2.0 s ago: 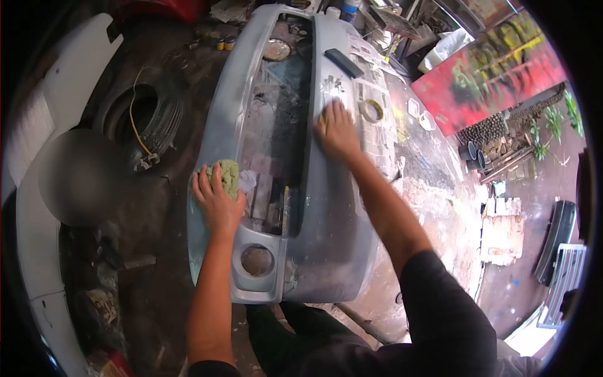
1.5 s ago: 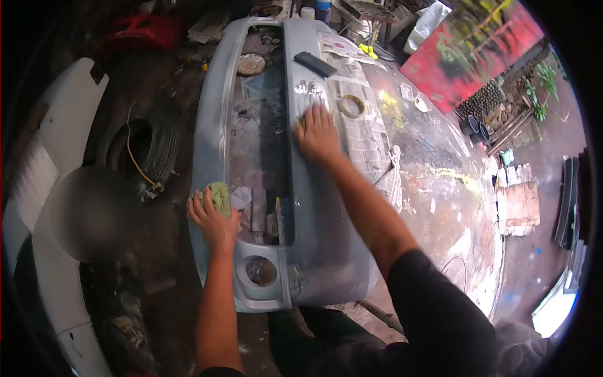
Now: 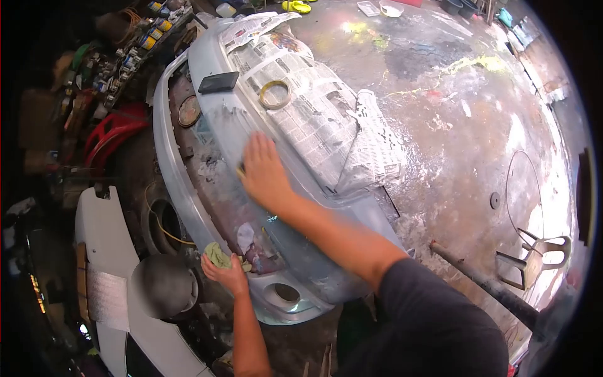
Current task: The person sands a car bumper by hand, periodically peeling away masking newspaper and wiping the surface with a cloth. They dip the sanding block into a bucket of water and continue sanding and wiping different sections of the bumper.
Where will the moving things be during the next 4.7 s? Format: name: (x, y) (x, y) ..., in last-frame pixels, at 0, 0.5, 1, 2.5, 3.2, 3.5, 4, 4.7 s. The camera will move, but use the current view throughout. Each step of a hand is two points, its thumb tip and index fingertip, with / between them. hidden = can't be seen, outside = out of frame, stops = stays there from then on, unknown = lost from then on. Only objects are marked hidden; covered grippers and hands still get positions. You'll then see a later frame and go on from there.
yellow sanding block with black sandpaper: (253, 163) (282, 213) (307, 228) (323, 230) (355, 273) (343, 244) (331, 250) (331, 289)
right hand: (239, 168)/(250, 141) (267, 215)/(276, 184) (288, 225)/(301, 196) (308, 235)/(324, 207) (341, 275)/(357, 254) (326, 247)/(342, 219) (316, 259)/(325, 231) (324, 300)/(315, 278)

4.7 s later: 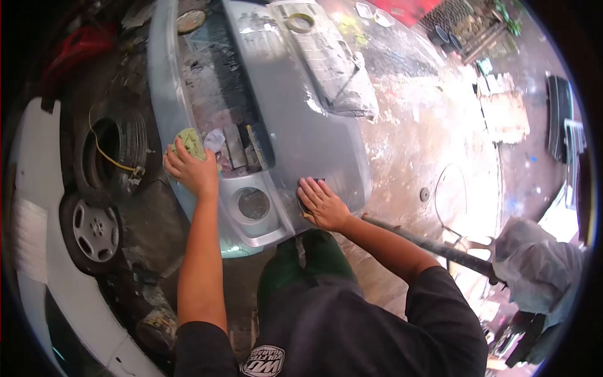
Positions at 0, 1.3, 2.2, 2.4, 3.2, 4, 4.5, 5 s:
yellow sanding block with black sandpaper: (312, 196) (267, 85) (294, 190) (285, 170) (267, 104) (256, 79) (255, 61) (259, 51)
green cloth: (190, 145) (187, 157) stops
left hand: (204, 150)/(177, 139) (296, 167)/(275, 147) (288, 205)/(262, 198) (288, 217)/(262, 203) (288, 215)/(263, 203) stops
right hand: (301, 211)/(297, 182) (256, 98)/(254, 71) (311, 204)/(290, 197) (303, 186)/(283, 184) (271, 121)/(252, 103) (247, 88)/(237, 67) (238, 70)/(237, 46) (244, 64)/(243, 44)

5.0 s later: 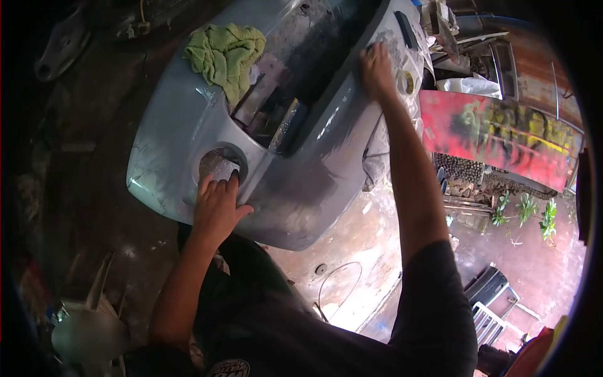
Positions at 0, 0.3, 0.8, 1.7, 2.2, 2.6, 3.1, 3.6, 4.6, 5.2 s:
yellow sanding block with black sandpaper: (373, 65) (342, 128) (345, 147) (363, 117) (394, 88) (374, 165) (381, 148) (384, 136) (397, 110) (370, 159)
left hand: (249, 210)/(233, 177) (249, 210)/(235, 176) (251, 206)/(235, 172) (250, 208)/(236, 178) (256, 208)/(235, 168) (354, 126)/(354, 87) (353, 124)/(358, 86) (347, 123)/(353, 86) (353, 125)/(356, 87) (360, 127)/(361, 90)
right hand: (354, 58)/(370, 45) (325, 127)/(348, 97) (326, 148)/(349, 120) (356, 102)/(382, 100) (393, 81)/(384, 81) (376, 165)/(376, 156) (391, 142)/(379, 138) (390, 130)/(389, 128) (403, 106)/(397, 104) (369, 162)/(376, 152)

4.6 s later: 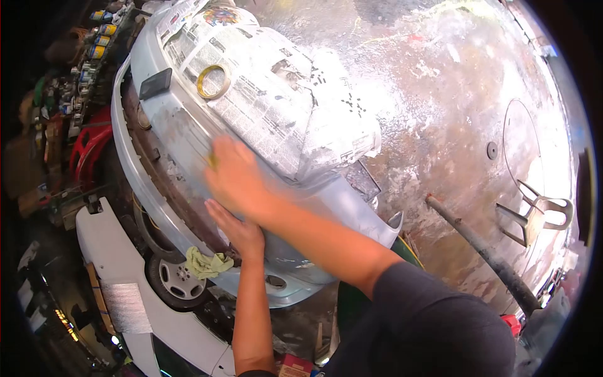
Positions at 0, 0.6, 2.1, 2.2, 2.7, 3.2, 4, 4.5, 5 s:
yellow sanding block with black sandpaper: (220, 160) (271, 218) (342, 198) (324, 209) (344, 235) (317, 222) (340, 267) (300, 275) (300, 259)
right hand: (210, 164)/(218, 152) (271, 227)/(272, 194) (343, 210)/(325, 188) (328, 224)/(308, 201) (338, 251)/(335, 218) (308, 235)/(317, 196) (327, 273)/(334, 251) (294, 284)/(287, 263) (293, 263)/(288, 241)

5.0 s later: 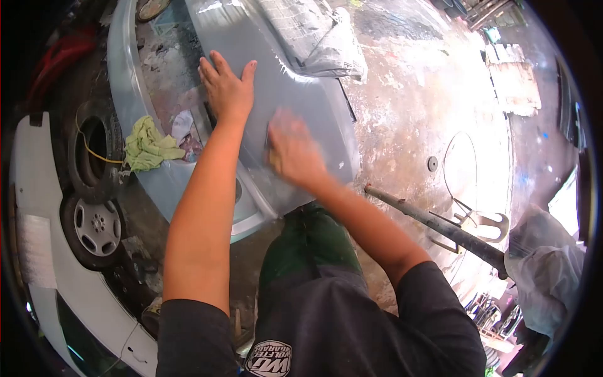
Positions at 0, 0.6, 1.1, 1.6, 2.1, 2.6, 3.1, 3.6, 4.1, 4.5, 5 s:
yellow sanding block with black sandpaper: (279, 146) (296, 216) (314, 197) (302, 195) (280, 187) (272, 192) (248, 170) (244, 160) (254, 181) (248, 181) (275, 199)
left hand: (255, 64)/(211, 53) (265, 102)/(225, 87) (292, 194)/(262, 178) (304, 206)/(312, 191) (299, 193)/(266, 182) (288, 193)/(260, 181) (270, 176)/(237, 163) (266, 162)/(231, 155) (271, 186)/(240, 173) (266, 199)/(237, 175) (292, 202)/(265, 189)
right hand: (268, 153)/(275, 120) (288, 222)/(290, 192) (323, 208)/(316, 189) (299, 196)/(295, 196) (202, 78)/(200, 43) (202, 82)/(198, 41) stops

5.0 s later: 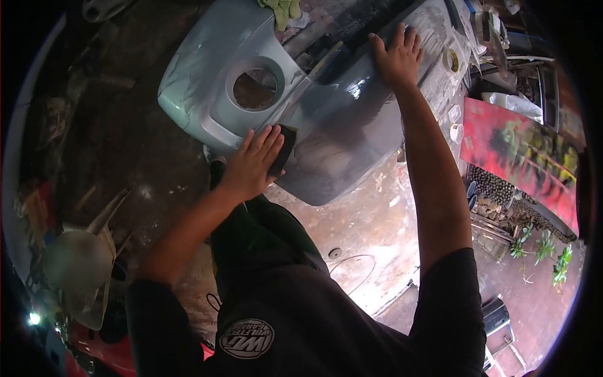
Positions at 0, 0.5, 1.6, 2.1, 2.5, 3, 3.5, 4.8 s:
yellow sanding block with black sandpaper: (278, 150) (288, 142) (310, 133) (330, 119) (389, 63) (411, 53) (394, 62) (412, 48)
left hand: (284, 168)/(285, 133) (298, 161)/(283, 133) (319, 151)/(311, 116) (339, 139)/(326, 103) (401, 77)/(383, 48) (415, 66)/(400, 38) (408, 70)/(389, 43) (423, 46)/(407, 37)
right hand: (372, 36)/(404, 23) (372, 36)/(404, 23) (379, 33)/(404, 24) (393, 46)/(404, 29) (430, 53)/(414, 35) (439, 53)/(417, 35) (444, 51)/(419, 33) (425, 5)/outside

